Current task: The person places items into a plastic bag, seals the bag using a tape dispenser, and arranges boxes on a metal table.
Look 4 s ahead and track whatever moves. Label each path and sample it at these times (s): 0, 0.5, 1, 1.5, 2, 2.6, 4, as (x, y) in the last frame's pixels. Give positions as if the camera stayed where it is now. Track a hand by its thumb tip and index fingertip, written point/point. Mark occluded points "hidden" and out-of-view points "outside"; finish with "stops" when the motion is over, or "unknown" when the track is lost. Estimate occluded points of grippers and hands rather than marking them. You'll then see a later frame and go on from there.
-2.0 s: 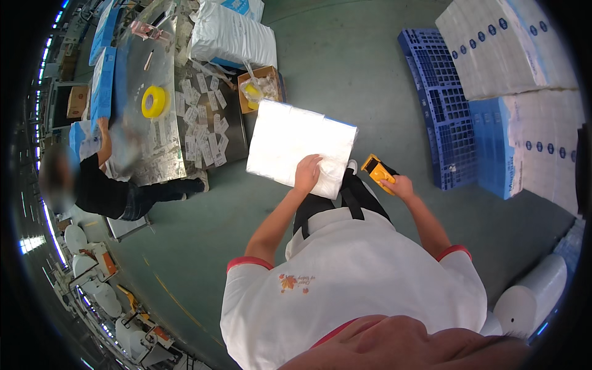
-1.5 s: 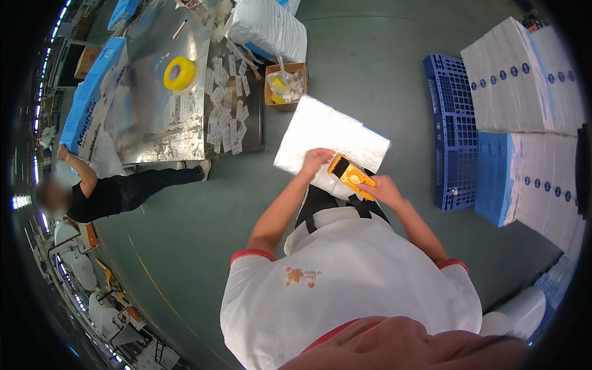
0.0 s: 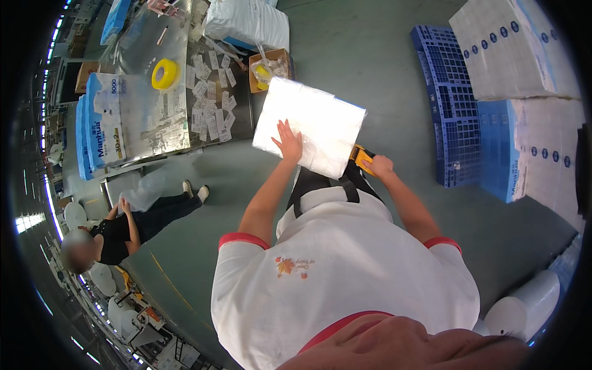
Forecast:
yellow and black tape dispenser: (364, 160) (365, 167) (317, 159) (312, 156) (359, 172) (355, 162) (309, 127)
left hand: (300, 134)/(285, 121) (335, 151)/(335, 141) (252, 128)/(254, 131) (265, 130)/(255, 131) (282, 130)/(262, 121) (297, 167)/(284, 154) (258, 237)/(260, 239)
right hand: (364, 163)/(376, 165) (371, 181)/(380, 179) (320, 163)/(331, 170) (311, 159)/(327, 166) (361, 176)/(370, 181) (355, 164)/(363, 163) (312, 142)/(315, 136)

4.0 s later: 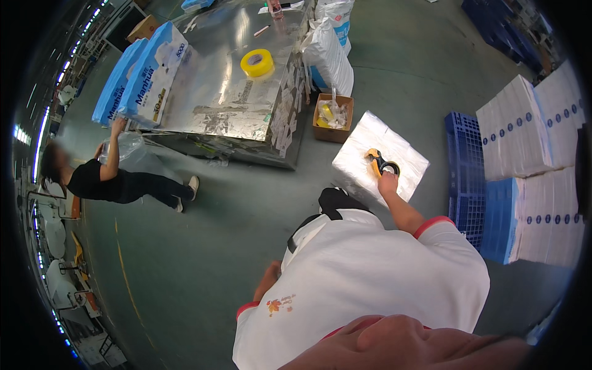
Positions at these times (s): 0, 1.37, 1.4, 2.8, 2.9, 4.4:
yellow and black tape dispenser: (381, 165) (308, 152) (310, 154) (251, 100) stops
left hand: (284, 264)/(284, 266) (289, 254)/(289, 255) (289, 251)/(288, 252) (276, 175)/(275, 179) (273, 176)/(273, 179) (246, 175)/(246, 179)
right hand: (380, 178)/(384, 174) (316, 169)/(321, 160) (318, 171)/(322, 162) (263, 111)/(262, 108) (265, 110)/(264, 106) (258, 112)/(266, 106)

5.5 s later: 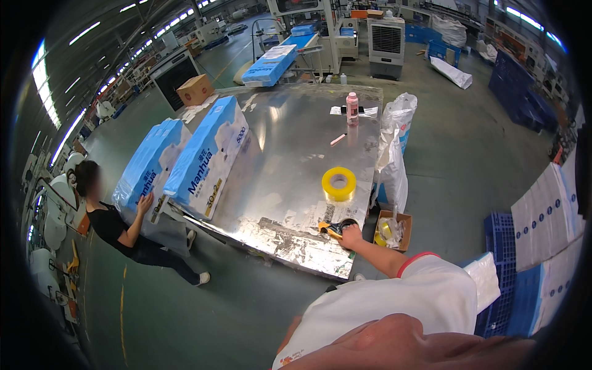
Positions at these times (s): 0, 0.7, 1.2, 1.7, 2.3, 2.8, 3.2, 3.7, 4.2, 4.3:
toilet paper packs in clear plastic bag: (153, 166) (153, 166) (153, 166) (153, 166) (153, 166) (153, 166) (153, 166) (153, 166) (147, 261) (147, 264)
left hand: (308, 308)/(307, 310) (307, 312)/(307, 315) (290, 320)/(292, 322) (279, 331)/(281, 334) (246, 306)/(250, 308) (199, 272)/(201, 272) (176, 263)/(175, 263) (168, 255)/(163, 247) (172, 300)/(173, 300) (169, 304)/(170, 304)
right hand: (339, 241)/(347, 235) (339, 241)/(347, 235) (341, 239)/(349, 228) (339, 230)/(347, 223) (251, 238)/(249, 233) (204, 234)/(203, 233) (188, 245)/(187, 244) (189, 266)/(191, 265) (197, 273)/(199, 274) (196, 275)/(199, 275)

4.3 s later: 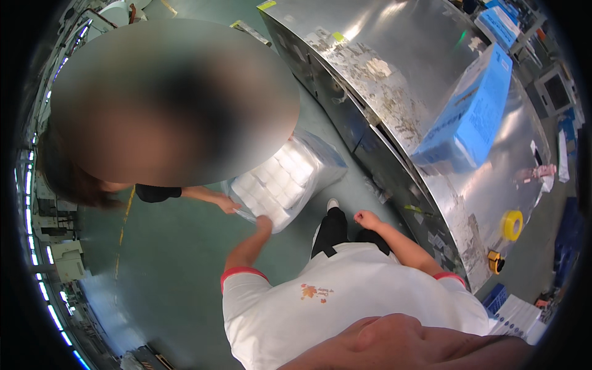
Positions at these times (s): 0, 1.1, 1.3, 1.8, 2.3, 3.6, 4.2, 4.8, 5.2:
toilet paper packs in clear plastic bag: (282, 179) (382, 254) (365, 281) (352, 306) (345, 285) (345, 285) (346, 291) (347, 295) (347, 297)
left hand: (267, 221)/(266, 220) (369, 285)/(363, 285) (361, 312)/(359, 310) (354, 330)/(350, 328) (333, 298)/(324, 299) (326, 294)/(320, 296) (309, 312)/(300, 312) (290, 321)/(288, 315) (291, 314)/(294, 317)
right hand: (355, 219)/(355, 219) (377, 303)/(385, 290) (362, 312)/(363, 308) (367, 303)/(369, 297) (384, 255)/(395, 241) (367, 250)/(379, 233) (388, 238)/(389, 230) (396, 222)/(387, 226) (398, 238)/(395, 247)

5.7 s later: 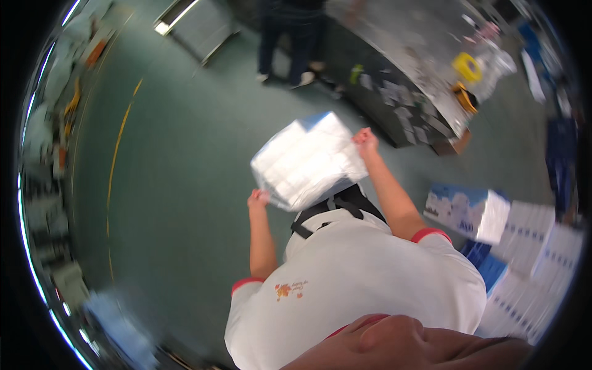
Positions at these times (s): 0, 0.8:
toilet paper packs in clear plastic bag: (310, 162) (389, 228)
left hand: (254, 191)/(254, 193) (337, 188)/(337, 193)
right hand: (369, 126)/(364, 135) (421, 257)/(420, 258)

